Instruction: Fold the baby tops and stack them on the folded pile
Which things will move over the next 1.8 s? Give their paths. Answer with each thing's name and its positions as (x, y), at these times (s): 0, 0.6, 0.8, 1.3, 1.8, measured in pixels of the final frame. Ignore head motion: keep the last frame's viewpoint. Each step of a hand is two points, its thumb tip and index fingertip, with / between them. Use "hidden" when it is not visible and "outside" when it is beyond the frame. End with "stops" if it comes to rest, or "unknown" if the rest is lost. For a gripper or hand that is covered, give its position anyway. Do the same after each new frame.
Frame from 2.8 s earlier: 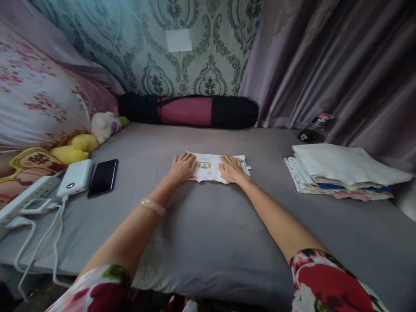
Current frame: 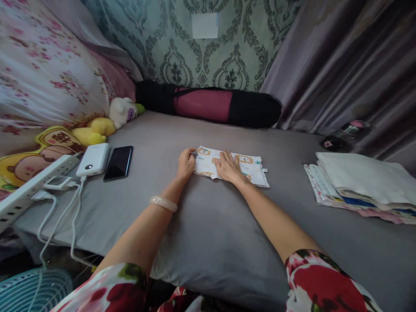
right hand: (217, 160)/(220, 153) (207, 158)/(210, 151) (207, 159)/(211, 152) (197, 155)/(200, 148) (199, 155)/(200, 149)

